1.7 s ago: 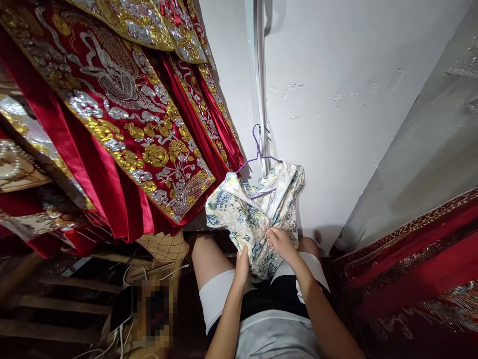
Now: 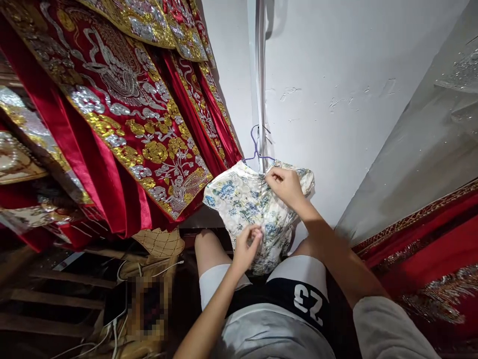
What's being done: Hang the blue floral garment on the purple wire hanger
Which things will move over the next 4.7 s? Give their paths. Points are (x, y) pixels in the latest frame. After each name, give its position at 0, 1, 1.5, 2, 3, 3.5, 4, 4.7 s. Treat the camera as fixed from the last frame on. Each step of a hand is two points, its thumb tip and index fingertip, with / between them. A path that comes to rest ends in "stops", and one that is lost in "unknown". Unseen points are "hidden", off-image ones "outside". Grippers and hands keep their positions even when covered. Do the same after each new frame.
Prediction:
blue floral garment: (258, 209) (252, 212) (267, 230) (269, 244) (264, 235) (261, 225) stops
purple wire hanger: (258, 157) (258, 157) (258, 157) (258, 157) (258, 157) (258, 157) (258, 157) (256, 168)
left hand: (261, 234)/(262, 231) (190, 190)/(196, 195) (237, 210)/(239, 219) (259, 219)/(263, 203) (255, 231)/(240, 237) (224, 236)/(222, 234) (214, 203)/(221, 199) (225, 177)/(231, 176)
right hand: (269, 178)/(270, 186) (276, 220)/(275, 227) (266, 219)/(267, 235) (267, 227)/(261, 227) (273, 190)/(263, 182) (289, 198)/(275, 187) (299, 194)/(288, 190) (285, 195)/(284, 198)

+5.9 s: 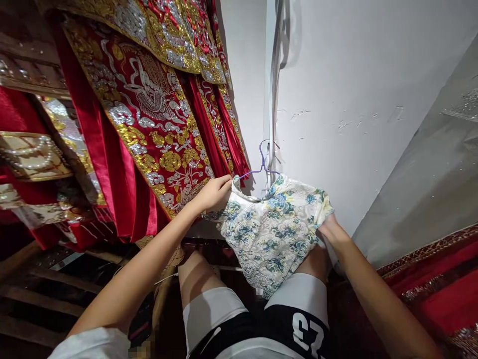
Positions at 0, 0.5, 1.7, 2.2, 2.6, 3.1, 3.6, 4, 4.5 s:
blue floral garment: (270, 227) (266, 225) (226, 269) (273, 222) (275, 227) (259, 231) (271, 223) (272, 222) (270, 226)
purple wire hanger: (263, 174) (237, 173) (239, 225) (292, 165) (276, 179) stops
left hand: (234, 180)/(230, 189) (245, 169)/(238, 176) (267, 203)/(268, 202) (226, 221)/(238, 216) (236, 245)/(239, 243) (232, 255)/(226, 251) (261, 253)/(263, 251) (263, 256)/(266, 252) (273, 261)/(276, 265)
right hand: (312, 202)/(294, 198) (300, 208)/(270, 211) (302, 204)/(305, 218) (347, 182)/(339, 184) (335, 222)/(318, 223) (263, 244)/(264, 258) (258, 249)/(263, 261) (262, 250)/(267, 259) (280, 219)/(282, 228)

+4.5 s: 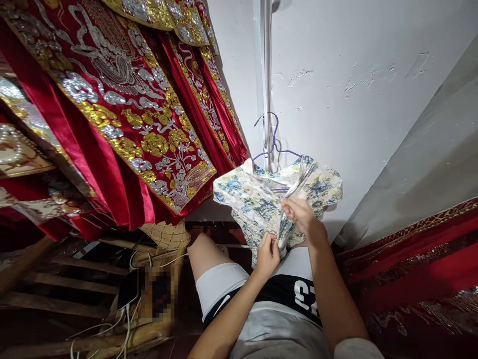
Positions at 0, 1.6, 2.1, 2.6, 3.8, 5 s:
blue floral garment: (270, 207) (266, 227) (291, 231) (285, 264) (268, 225) (278, 211)
purple wire hanger: (272, 159) (272, 159) (272, 159) (272, 159) (282, 163) (273, 158)
left hand: (275, 240)/(278, 243) (234, 201)/(235, 206) (305, 245)/(312, 236) (268, 236)/(265, 250) (235, 179)/(237, 178) (228, 170)/(234, 173)
right hand: (279, 200)/(282, 209) (266, 225)/(265, 236) (296, 219)/(291, 203) unknown

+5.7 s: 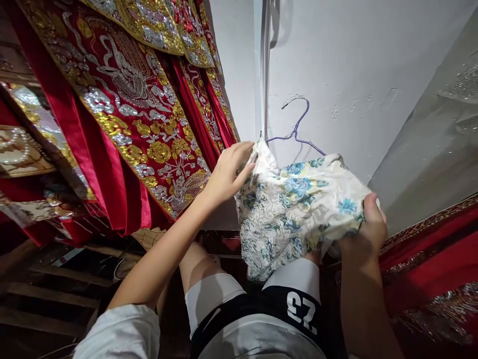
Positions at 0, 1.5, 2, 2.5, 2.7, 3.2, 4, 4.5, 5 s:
blue floral garment: (291, 211) (245, 213) (259, 220) (250, 217) (262, 208) (263, 211) (259, 216) (254, 215) (268, 217)
purple wire hanger: (294, 142) (250, 149) (255, 168) stops
left hand: (256, 168)/(257, 150) (209, 215)/(222, 210) (237, 238)/(237, 234) (234, 245)/(225, 239) (263, 247)/(264, 246) (261, 245)/(264, 247) (263, 241)/(265, 242) (238, 166)/(241, 169) (241, 216)/(240, 222)
right hand: (364, 200)/(352, 193) (287, 171)/(286, 151) (306, 212)/(311, 204) (266, 234)/(268, 249) (258, 235)/(260, 249) (259, 243)/(261, 253) (261, 185)/(257, 191) (262, 198)/(260, 205) (255, 242)/(257, 253)

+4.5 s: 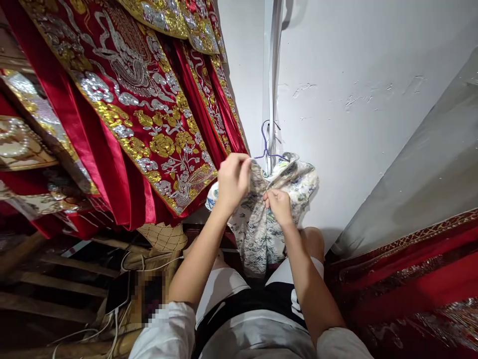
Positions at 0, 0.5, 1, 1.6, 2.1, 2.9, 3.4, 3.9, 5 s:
blue floral garment: (260, 211) (274, 214) (271, 244) (265, 234) (268, 222) (271, 217) (275, 215) (273, 214) (240, 274)
purple wire hanger: (267, 157) (267, 157) (267, 157) (267, 157) (267, 157) (271, 165) (265, 160) (263, 158) (255, 221)
left hand: (244, 161)/(247, 164) (246, 213)/(244, 218) (273, 220)/(275, 222) (244, 241)/(240, 246) (228, 207)/(224, 210) (229, 184)/(237, 180) (226, 172)/(229, 165) (232, 171)/(232, 168) (284, 205)/(288, 200)
right hand: (268, 195)/(266, 202) (261, 239)/(262, 250) (276, 210)/(256, 219) (282, 190)/(281, 183) (291, 194)/(295, 199) (311, 184)/(321, 164) (322, 179)/(320, 185) (311, 184)/(299, 198) (254, 218)/(256, 190)

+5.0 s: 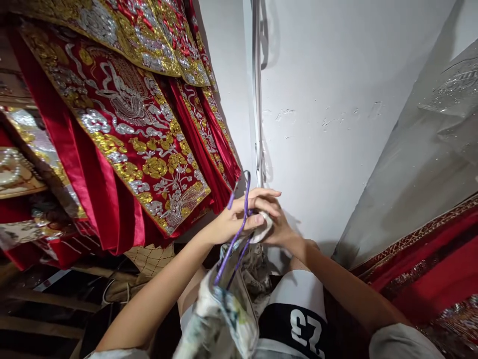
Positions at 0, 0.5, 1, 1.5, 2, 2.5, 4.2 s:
blue floral garment: (232, 294) (257, 217) (258, 231) (258, 228) (265, 220) (259, 224) (263, 260)
purple wire hanger: (240, 237) (272, 166) (261, 182) stops
left hand: (270, 220)/(276, 214) (229, 230)/(232, 225) (243, 257)/(241, 253) (244, 267)/(234, 259) (269, 262)/(268, 255) (268, 267)/(267, 268) (245, 225)/(249, 229)
right hand: (247, 233)/(248, 205) (277, 196)/(292, 167) (261, 239)/(275, 253) (265, 252)/(274, 267) (265, 254)/(270, 268) (273, 219)/(275, 232) (268, 232)/(263, 245)

